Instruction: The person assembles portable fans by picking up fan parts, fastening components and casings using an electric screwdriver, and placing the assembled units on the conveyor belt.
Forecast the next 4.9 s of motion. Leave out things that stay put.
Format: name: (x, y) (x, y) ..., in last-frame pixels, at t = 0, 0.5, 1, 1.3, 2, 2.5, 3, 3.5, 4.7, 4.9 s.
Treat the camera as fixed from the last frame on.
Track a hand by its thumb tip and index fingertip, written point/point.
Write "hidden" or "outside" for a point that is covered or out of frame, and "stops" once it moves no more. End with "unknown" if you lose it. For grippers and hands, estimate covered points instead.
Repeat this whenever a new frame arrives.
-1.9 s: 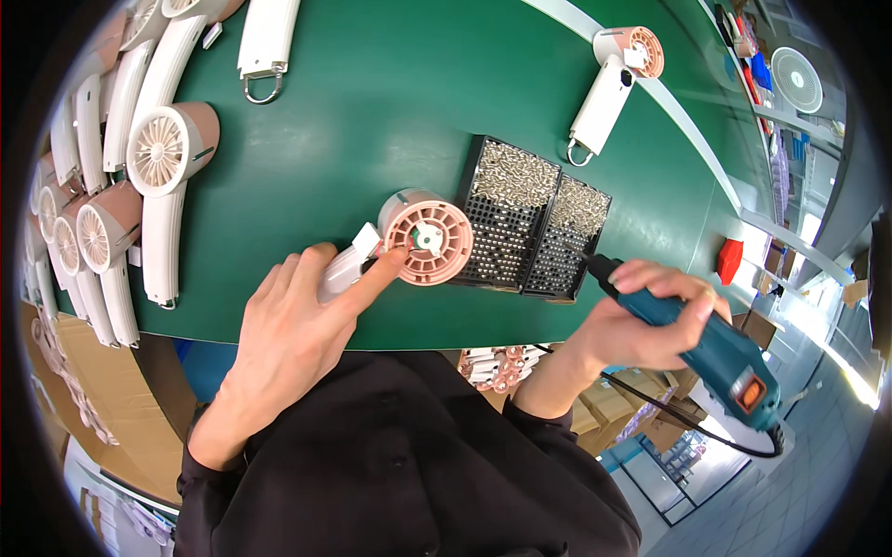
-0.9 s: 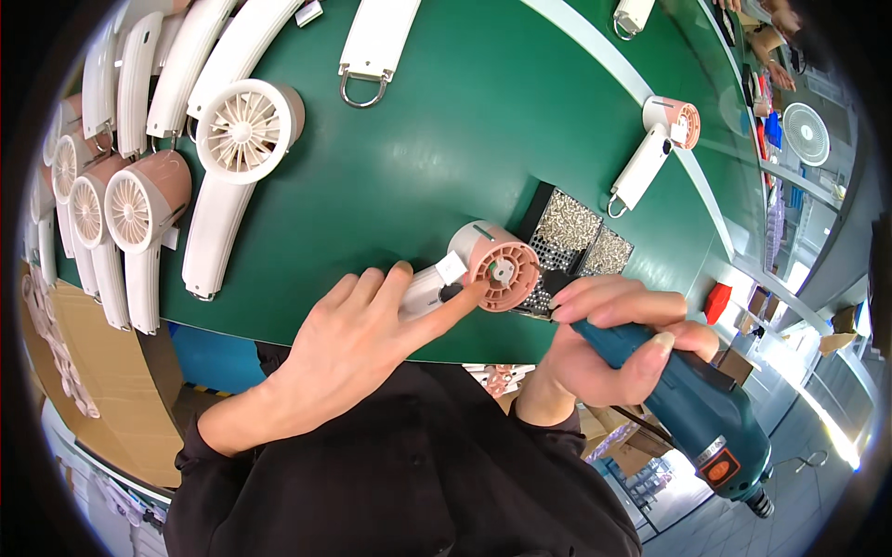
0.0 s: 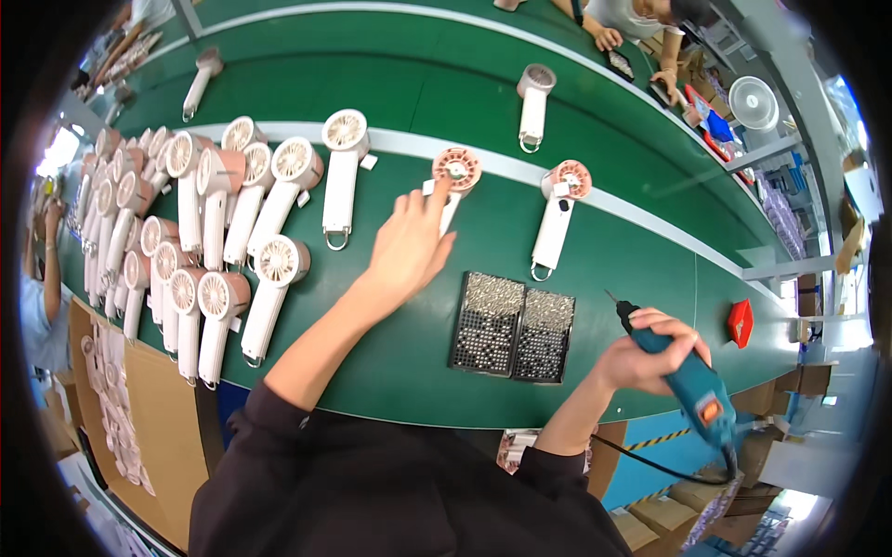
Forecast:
teal electric screwdriver: (683, 369) (667, 366) (655, 322) (666, 324) (584, 338) (575, 331) (573, 330) (575, 376) (492, 411) (574, 400)
white and pink handheld fan: (443, 202) (531, 201) stops
white and pink handheld fan: (534, 104) (534, 104) (529, 97) (491, 90) (403, 302) (421, 291) (422, 291) (431, 284) (430, 284) (424, 283)
left hand: (445, 235)/(443, 180) (525, 159)/(503, 131) (544, 105)/(522, 99) (510, 94)/(501, 100) (416, 342)/(410, 312) (432, 331)/(424, 300) (432, 330)/(423, 299) (441, 324)/(432, 293) (439, 323)/(431, 293) (433, 330)/(420, 299)
right hand: (691, 335)/(699, 334) (671, 332)/(679, 335) (641, 285)/(651, 292) (653, 295)/(661, 297) (553, 305)/(585, 290) (547, 297)/(576, 286) (540, 295)/(569, 290) (578, 356)/(599, 325) (485, 399)/(503, 368) (573, 382)/(604, 356)

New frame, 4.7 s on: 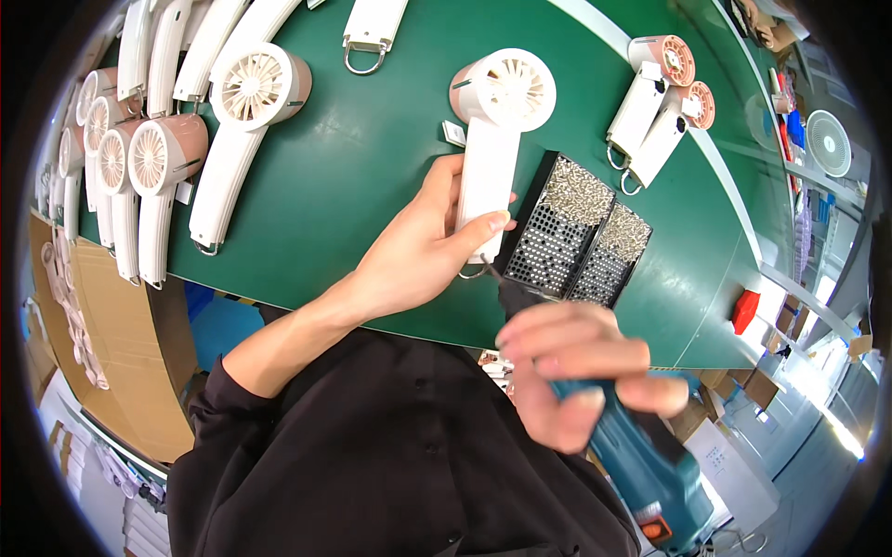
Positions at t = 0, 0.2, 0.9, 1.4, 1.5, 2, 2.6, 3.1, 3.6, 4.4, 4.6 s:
teal electric screwdriver: (620, 432) (691, 419) (705, 319) (701, 401) (692, 407) (642, 376) (617, 420) (710, 327) (703, 326) (708, 356) (691, 404)
white and pink handheld fan: (492, 153) (487, 151) (430, 234) (438, 233) (438, 234) (439, 233) (439, 232) (434, 231) (437, 229) (446, 239) (453, 243)
left hand: (500, 217)/(490, 165) (489, 223)/(477, 173) (384, 264)/(392, 210) (390, 268)/(455, 221) (390, 269)/(464, 230) (393, 275)/(466, 232) (393, 271)/(464, 231) (394, 266)/(465, 231) (395, 263)/(469, 229) (393, 277)/(473, 243) (401, 279)/(472, 244)
right hand: (606, 403)/(653, 372) (702, 401)/(735, 378) (692, 253)/(716, 256) (738, 392)/(766, 356) (729, 402)/(756, 360) (644, 339)/(671, 289) (580, 367)/(632, 334) (698, 264)/(724, 268) (686, 261)/(712, 266) (723, 318)/(744, 304) (731, 393)/(761, 356)

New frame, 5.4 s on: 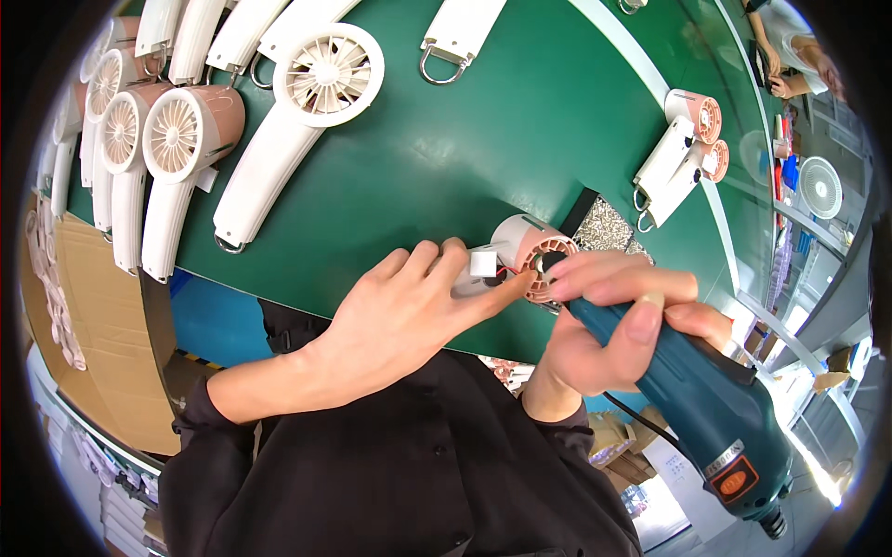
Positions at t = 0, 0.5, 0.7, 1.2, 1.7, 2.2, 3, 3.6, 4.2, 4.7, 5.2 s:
teal electric screwdriver: (676, 383) (711, 430) (707, 387) (702, 366) (705, 380) (699, 428) (696, 397) (698, 390) (730, 384) (701, 360) (688, 321)
white and pink handheld fan: (495, 265) (488, 258) (474, 253) (464, 248) (475, 257) (488, 267) (491, 271) (487, 264) (570, 107) (657, 121) (656, 117)
left hand: (446, 298)/(518, 268) (438, 290)/(517, 266) (434, 286)/(511, 261) (432, 285)/(507, 258) (442, 292)/(514, 267) (437, 297)/(520, 271) (433, 304)/(517, 276) (439, 301)/(514, 274) (550, 146)/(605, 91) (661, 111)/(683, 66) (715, 120)/(689, 89)
right hand: (659, 310)/(686, 301) (730, 413)/(752, 400) (720, 350)/(730, 350) (705, 324)/(714, 327) (715, 343)/(726, 344) (713, 397)/(740, 380) (694, 353)/(722, 339) (665, 314)/(687, 313) (751, 355)/(751, 355) (719, 328)/(718, 333) (694, 287)/(698, 293)

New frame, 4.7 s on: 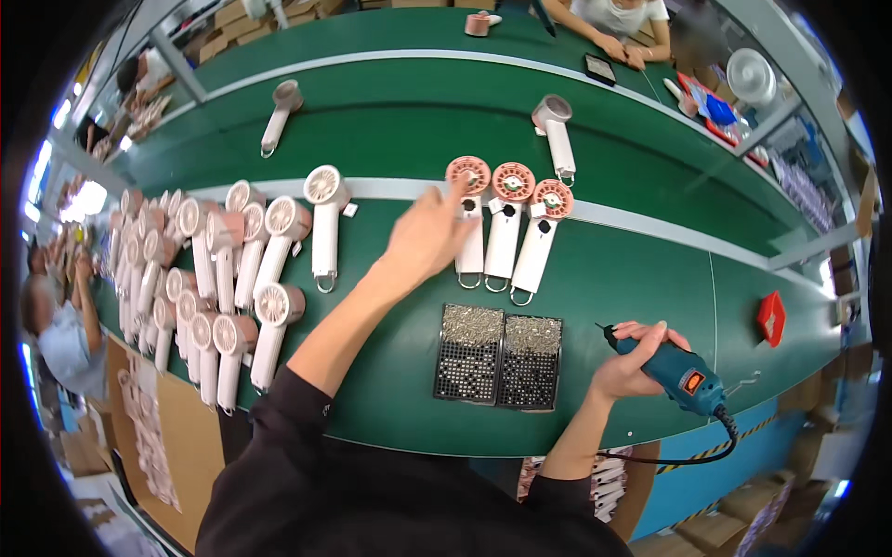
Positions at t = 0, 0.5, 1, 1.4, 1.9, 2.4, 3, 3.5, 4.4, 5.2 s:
teal electric screwdriver: (669, 368) (643, 343) (642, 330) (650, 379) (536, 367) (527, 372) (447, 425) (417, 431) (541, 369) (524, 366)
white and pink handheld fan: (557, 135) (557, 136) (539, 105) (374, 314) (388, 336) (398, 328) (404, 325) (409, 324) (375, 374) (376, 374)
left hand: (470, 214)/(458, 171) (583, 157)/(554, 155) (545, 113)/(533, 127) (380, 356)/(384, 323) (399, 374)/(396, 345) (408, 365)/(402, 335) (413, 363)/(406, 332) (415, 364)/(408, 331) (360, 402)/(363, 360) (360, 400)/(388, 365)
right hand: (661, 322)/(671, 328) (620, 310)/(635, 311) (614, 303)/(626, 302) (646, 341)/(653, 330) (510, 334)/(541, 313) (509, 339)/(536, 321) (457, 417)/(454, 379) (419, 416)/(422, 393) (510, 335)/(544, 322) (497, 334)/(525, 324)

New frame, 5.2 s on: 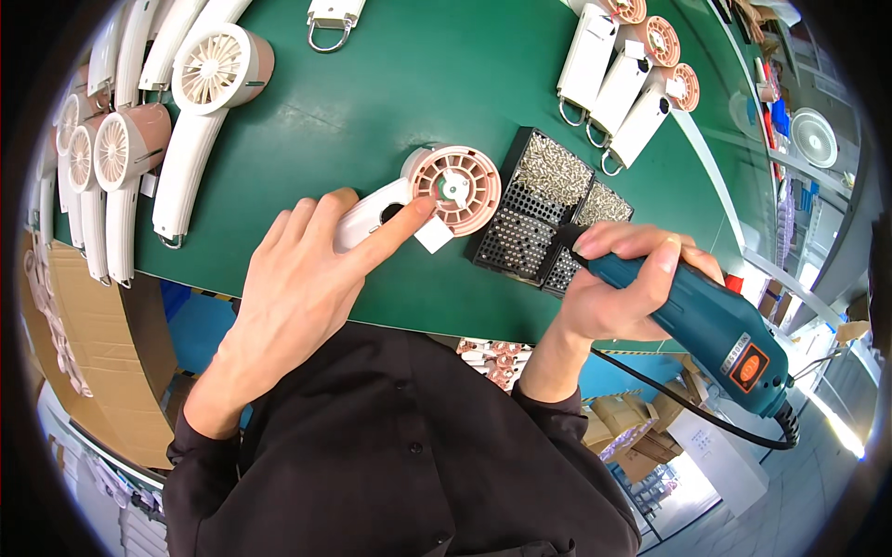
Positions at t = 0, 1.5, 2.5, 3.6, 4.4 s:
teal electric screwdriver: (687, 304) (673, 401) (596, 406) (704, 320) (709, 372)
white and pink handheld fan: (394, 212) (405, 227) (413, 226) (405, 220) (413, 227)
left hand: (347, 249)/(425, 201) (362, 270)/(438, 242) (365, 273)/(438, 226) (349, 257)/(435, 215) (356, 263)/(444, 219)
right hand: (671, 244)/(694, 245) (704, 368)/(732, 308) (581, 341)/(625, 302) (696, 263)/(721, 255) (731, 337)/(757, 314)

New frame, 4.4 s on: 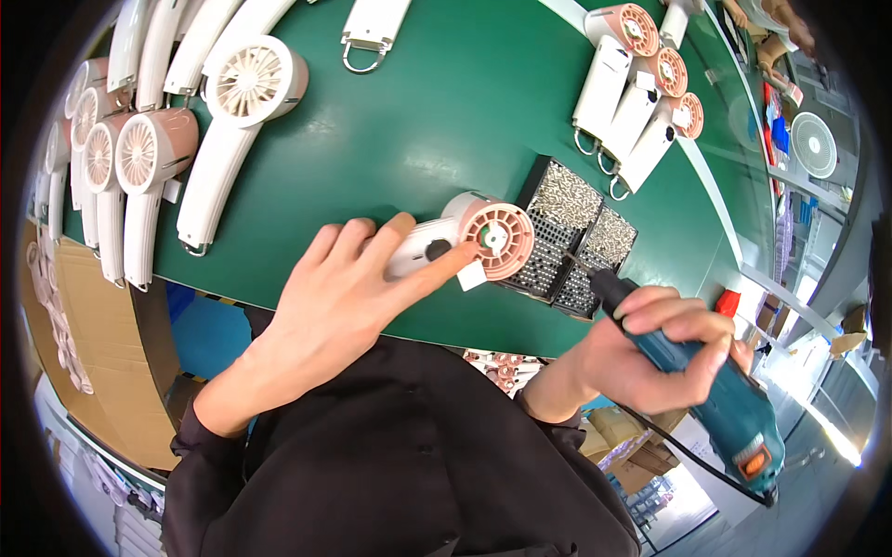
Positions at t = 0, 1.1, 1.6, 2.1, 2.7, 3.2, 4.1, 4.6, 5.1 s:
teal electric screwdriver: (704, 383) (635, 342) (668, 385) (706, 351) (697, 336) (703, 340) (693, 378) (679, 348) (684, 416)
left hand: (383, 279)/(469, 242) (401, 284)/(462, 245) (397, 284)/(465, 242) (376, 274)/(460, 240) (379, 275)/(456, 240) (381, 274)/(456, 241) (389, 281)/(469, 245) (394, 288)/(416, 220) (388, 275)/(408, 213)
right hand: (723, 352)/(747, 332) (610, 263)/(646, 237) (629, 318)/(687, 278) (709, 311)/(720, 307) (692, 289)/(701, 292) (701, 291)/(709, 294) (701, 333)/(728, 302) (651, 290)/(672, 275) (649, 375)/(693, 338)

